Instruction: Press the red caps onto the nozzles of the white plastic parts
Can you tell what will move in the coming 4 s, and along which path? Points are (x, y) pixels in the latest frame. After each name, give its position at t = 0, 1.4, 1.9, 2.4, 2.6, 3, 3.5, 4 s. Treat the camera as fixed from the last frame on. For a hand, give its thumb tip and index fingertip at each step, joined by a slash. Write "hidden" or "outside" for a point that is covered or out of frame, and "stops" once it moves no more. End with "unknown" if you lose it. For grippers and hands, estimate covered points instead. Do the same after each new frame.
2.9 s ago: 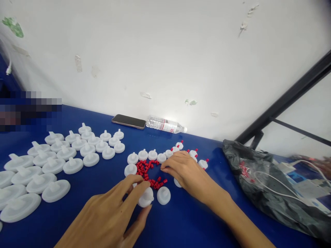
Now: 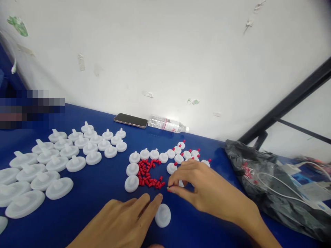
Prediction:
white plastic nozzle part: hidden (154, 204) (159, 203) (175, 169) (181, 167) (174, 191) hidden hidden
white plastic nozzle part: (132, 183) (132, 183) (132, 183) (132, 183) (132, 183) (130, 189) (130, 190) (137, 195)
small red cap: (168, 189) (167, 206) (165, 226) (175, 175) (176, 167) (174, 184) hidden hidden
right hand: (166, 191)/(165, 193) (159, 241)/(155, 193) outside/(140, 211) (163, 178)/(168, 170) (168, 166)/(174, 174) (173, 187)/(171, 195) (163, 188)/(162, 186) (158, 184)/(156, 186)

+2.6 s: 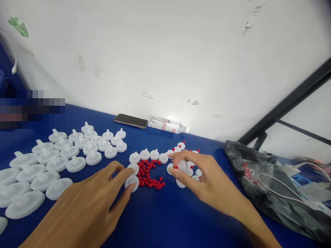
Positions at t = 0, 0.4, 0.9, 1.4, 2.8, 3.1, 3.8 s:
white plastic nozzle part: (182, 167) (174, 191) hidden hidden hidden hidden (183, 190)
white plastic nozzle part: (132, 183) (130, 189) (130, 190) (137, 196) hidden (145, 201) (176, 182)
white plastic nozzle part: (133, 168) (133, 168) (133, 168) (133, 168) (133, 168) (133, 168) (130, 176)
small red cap: (176, 167) (174, 184) hidden hidden hidden hidden hidden
small red cap: hidden hidden hidden (160, 183) hidden (154, 201) hidden
left hand: (128, 179)/(134, 172) (123, 178)/(128, 187) (124, 189)/(133, 184) (135, 190)/(139, 189) unknown
right hand: (168, 167)/(175, 174) (173, 187)/(171, 195) (163, 188)/(162, 186) (158, 184)/(156, 186) unknown

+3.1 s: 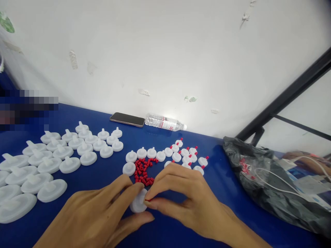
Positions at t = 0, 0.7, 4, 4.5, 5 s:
white plastic nozzle part: (139, 200) (173, 180) (171, 178) stops
white plastic nozzle part: (129, 169) (125, 175) (174, 156) (196, 133) (207, 136)
small red cap: (147, 200) hidden (174, 173) stops
right hand: (142, 207)/(145, 206) (174, 173)/(168, 181) (167, 172)/(166, 153) (192, 131)/(189, 129) (201, 134)/(202, 135)

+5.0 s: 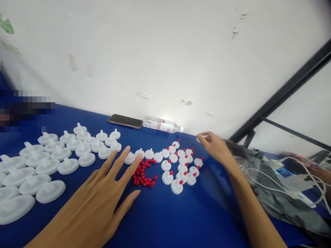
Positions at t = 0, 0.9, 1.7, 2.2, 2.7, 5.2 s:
white plastic nozzle part: (202, 138) (198, 152) stops
white plastic nozzle part: (129, 158) hidden (133, 180) (136, 183) (139, 185) hidden
right hand: (196, 136)/(197, 137) (176, 143)/(183, 158) (152, 179)/(154, 183) (147, 185)/(150, 185) (148, 180)/(147, 182) (159, 154)/(156, 153)

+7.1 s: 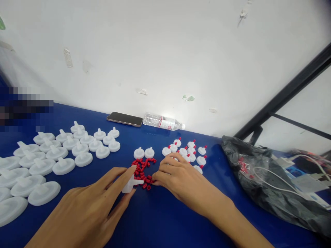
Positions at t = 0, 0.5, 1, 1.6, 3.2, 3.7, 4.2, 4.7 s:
white plastic nozzle part: (130, 184) (132, 189) (133, 189) (133, 192) (128, 194) (130, 194) (187, 136) (202, 151)
small red cap: (153, 181) (148, 185) (148, 185) (148, 188) hidden hidden hidden hidden
left hand: (120, 186)/(134, 173) (125, 190)/(140, 172) (125, 189)/(140, 174) (123, 201)/(139, 178) (118, 201)/(134, 188) (112, 205)/(130, 196) (136, 199)/(144, 171) (118, 201)/(146, 186)
right hand: (152, 181)/(155, 182) (149, 184)/(149, 185) (148, 182)/(148, 185) (145, 186)/(152, 203) (149, 189)/(144, 206) (145, 192)/(141, 207) (194, 133)/(200, 154) (204, 144)/(205, 153)

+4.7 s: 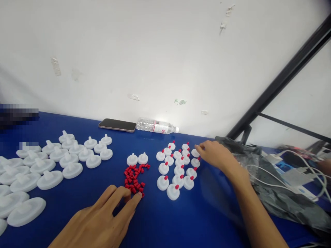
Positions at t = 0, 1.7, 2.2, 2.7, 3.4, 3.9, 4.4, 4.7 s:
white plastic nozzle part: (143, 158) (143, 158) (145, 161) (128, 191) (137, 189) (133, 198) (135, 193) (175, 151)
small red cap: hidden hidden hidden hidden (123, 190) (126, 193) (128, 197) (169, 149)
right hand: (198, 147)/(199, 155) (142, 170)/(135, 159) (140, 174)/(139, 159) (134, 198)/(128, 204) (138, 196)/(134, 197) (127, 209)/(115, 192) (132, 195)/(119, 190) (168, 150)/(162, 151)

